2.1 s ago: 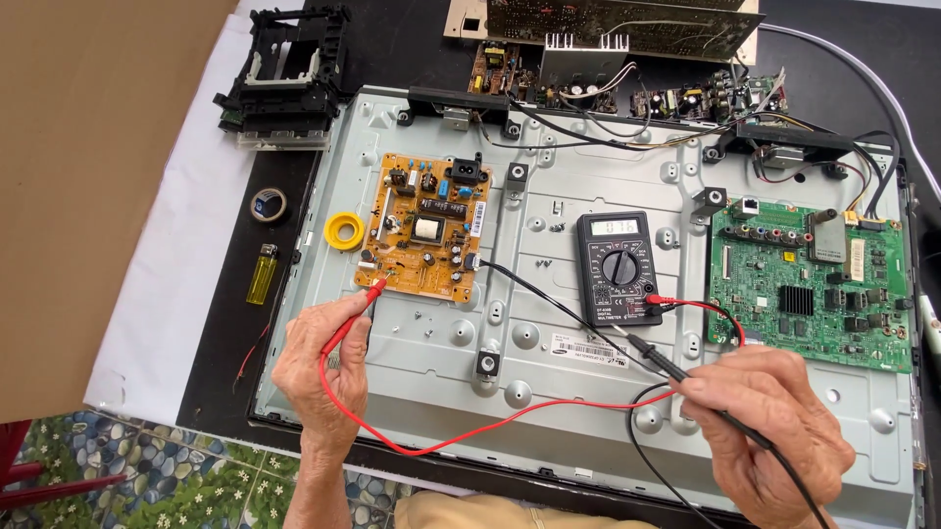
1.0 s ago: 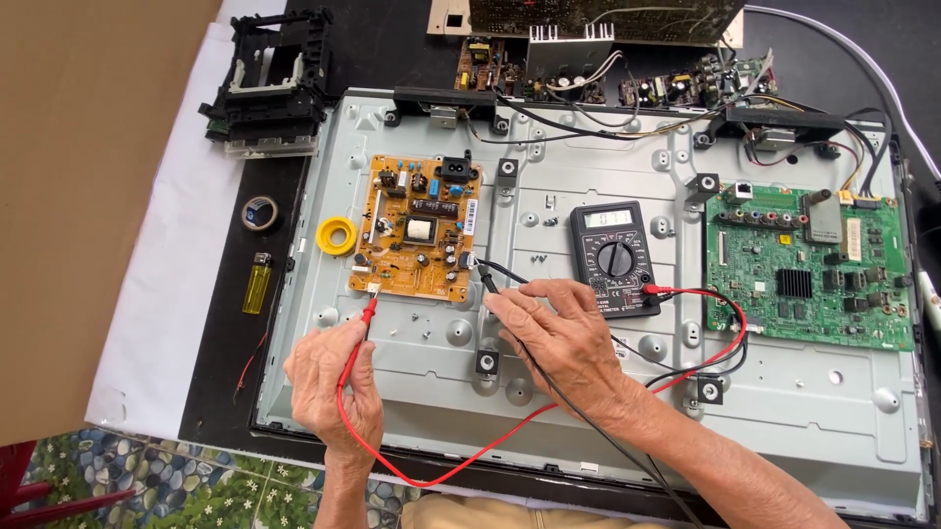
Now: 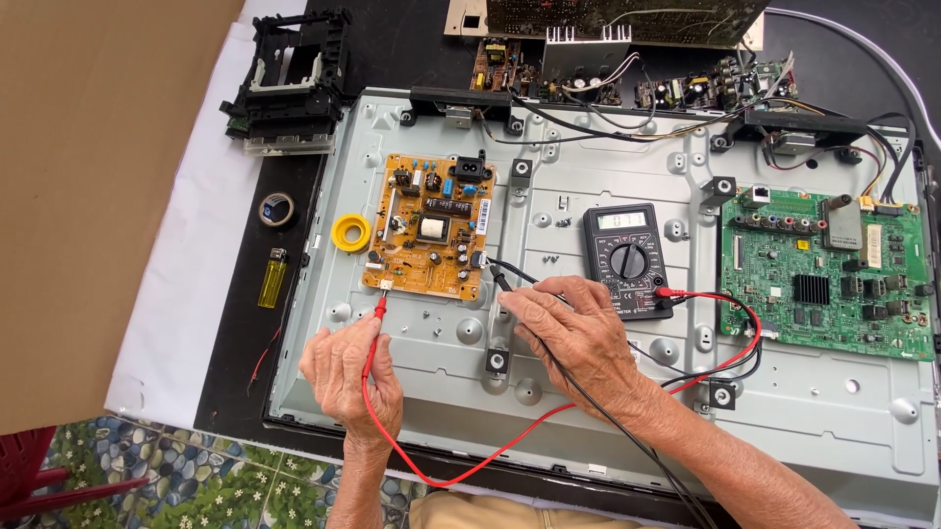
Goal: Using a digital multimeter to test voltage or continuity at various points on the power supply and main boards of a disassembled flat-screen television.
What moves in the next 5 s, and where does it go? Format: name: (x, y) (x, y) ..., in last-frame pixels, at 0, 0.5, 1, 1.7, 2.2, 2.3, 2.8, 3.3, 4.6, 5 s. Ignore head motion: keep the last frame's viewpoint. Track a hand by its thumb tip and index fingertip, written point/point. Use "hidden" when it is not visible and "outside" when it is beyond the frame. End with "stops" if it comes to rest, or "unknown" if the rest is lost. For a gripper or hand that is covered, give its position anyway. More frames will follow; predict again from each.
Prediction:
red multimeter test probe: (376, 326) (378, 325) (376, 324) (373, 326) (370, 327) (369, 328) (353, 317) (359, 312) stops
black multimeter test probe: (507, 291) (521, 280) (520, 283) (502, 273) (490, 259) (488, 258) (482, 254) (486, 256) (479, 248) (476, 247)
left hand: (382, 335)/(378, 324) (384, 336)/(380, 322) (381, 335)/(377, 321) (379, 334)/(374, 321) (380, 331)/(377, 320) (381, 331)/(377, 320) (366, 320)/(362, 309) (370, 310)/(367, 299) stops
right hand: (521, 318)/(507, 296) (532, 300)/(516, 276) (532, 303)/(516, 280) (503, 283)/(492, 270) (479, 261)/(479, 255) (478, 257)/(477, 254) (470, 255)/(475, 256) (475, 257)/(479, 260) (466, 245)/(478, 252) (464, 247)/(477, 254)

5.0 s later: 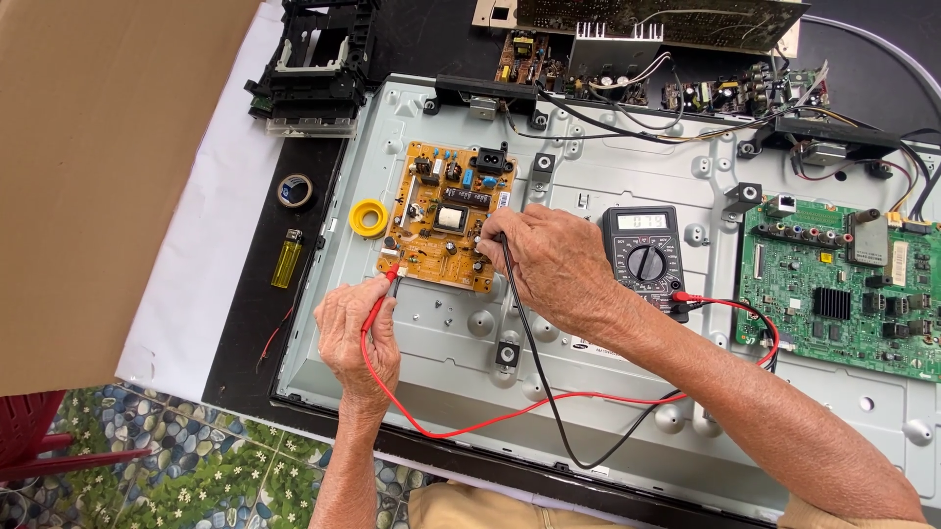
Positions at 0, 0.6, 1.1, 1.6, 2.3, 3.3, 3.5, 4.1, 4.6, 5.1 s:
red multimeter test probe: (381, 294) (385, 293) (388, 293) (383, 295) (381, 296) (381, 295) (384, 299) (369, 292) (373, 262) (376, 259)
black multimeter test probe: (497, 238) (495, 233) (466, 228) (455, 226) (459, 227) (485, 223) (484, 222) (488, 217) stops
left hand: (391, 297)/(388, 286) (393, 299)/(388, 283) (395, 295)/(388, 279) (391, 296)/(385, 280) (389, 295)/(383, 279) (386, 305)/(382, 291) (390, 307)/(386, 292) (375, 292)/(373, 285) (386, 251)/(378, 258) (395, 252)/(383, 261)
right hand: (485, 237)/(497, 244) (485, 231)/(498, 234) (467, 234)/(486, 230) (455, 231)/(481, 231) (458, 231)/(481, 227) (481, 224)/(486, 223) (482, 224)/(485, 223) (498, 222)/(492, 220) (483, 216)/(494, 221) (481, 215)/(486, 220)

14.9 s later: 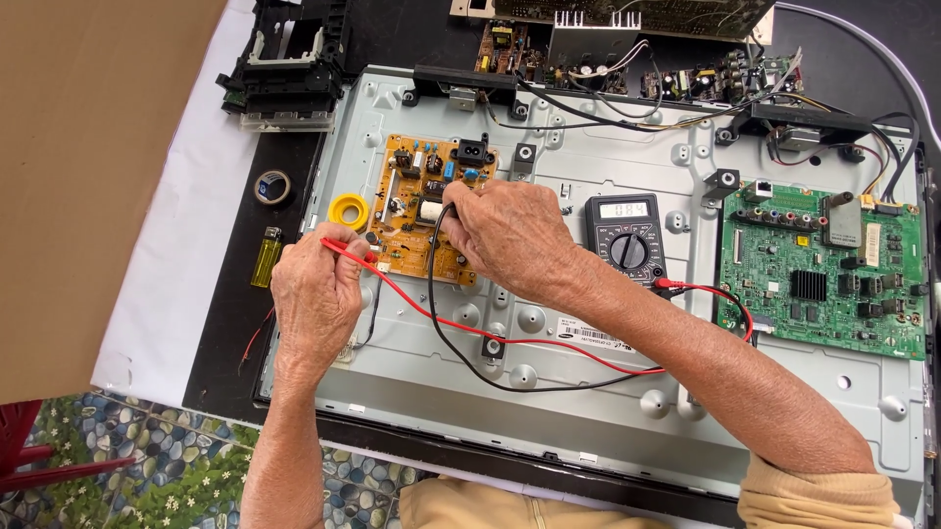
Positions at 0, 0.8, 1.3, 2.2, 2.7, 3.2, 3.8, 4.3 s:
black digital multimeter: (628, 250) (628, 250) (628, 250) (628, 250) (619, 241) (622, 254) (581, 258) (572, 278)
red multimeter test probe: (348, 251) (384, 268) (598, 346) (306, 191) (482, 272) (533, 240) (516, 244) (511, 272)
black multimeter test probe: (447, 210) (543, 231) (651, 159) (276, 198) (495, 281) (542, 212) (512, 265) (505, 260)
left hand: (366, 238)/(358, 253) (397, 290)/(401, 277) (566, 379)/(616, 332) (329, 274)/(314, 170) (504, 291)/(496, 275) (564, 260)/(563, 248) (559, 281)/(541, 232) (552, 299)/(536, 249)
right hand: (449, 215)/(467, 218) (522, 230)/(514, 225) (667, 248)/(615, 199) (665, 310)/(676, 256) (624, 309)/(631, 172) (641, 311)/(612, 205) (625, 300)/(632, 246) (585, 304)/(597, 282)

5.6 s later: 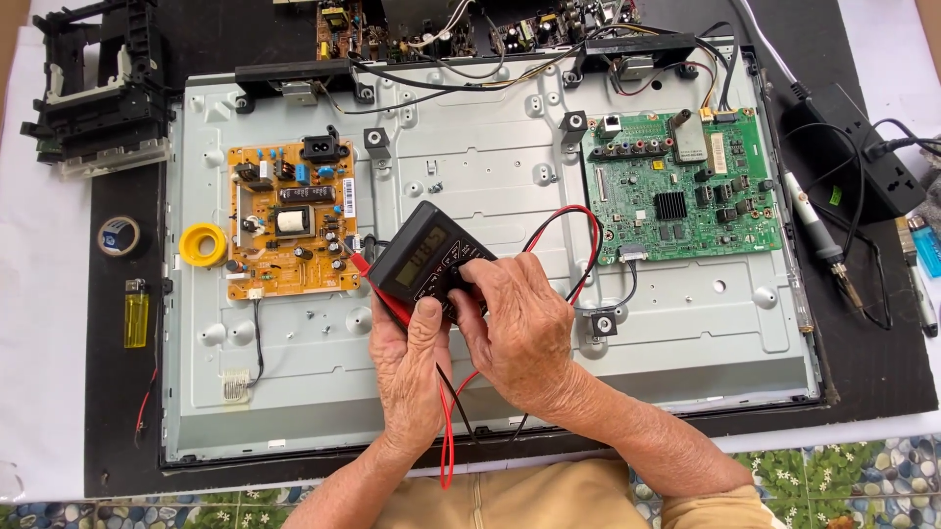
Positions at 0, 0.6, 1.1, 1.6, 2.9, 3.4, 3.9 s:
black digital multimeter: (437, 272) (442, 275) (443, 276) (439, 275) outside (46, 303) (49, 305)
red multimeter test probe: (381, 287) (389, 292) (386, 296) (385, 296) hidden outside (37, 262)
black multimeter test probe: (373, 262) (370, 251) (370, 254) (367, 254) hidden outside (11, 242)
left hand: (425, 301)/(409, 259) (434, 305)/(422, 266) (433, 305)/(421, 267) (431, 305)/(420, 268) outside (8, 283)/(14, 264) (49, 267)/outside
right hand: (463, 282)/(468, 270) (462, 287)/(465, 276) (464, 290)/(461, 274) (462, 288)/(455, 274) (624, 285)/(620, 283) (625, 284)/(625, 283) (582, 430)/(568, 415)

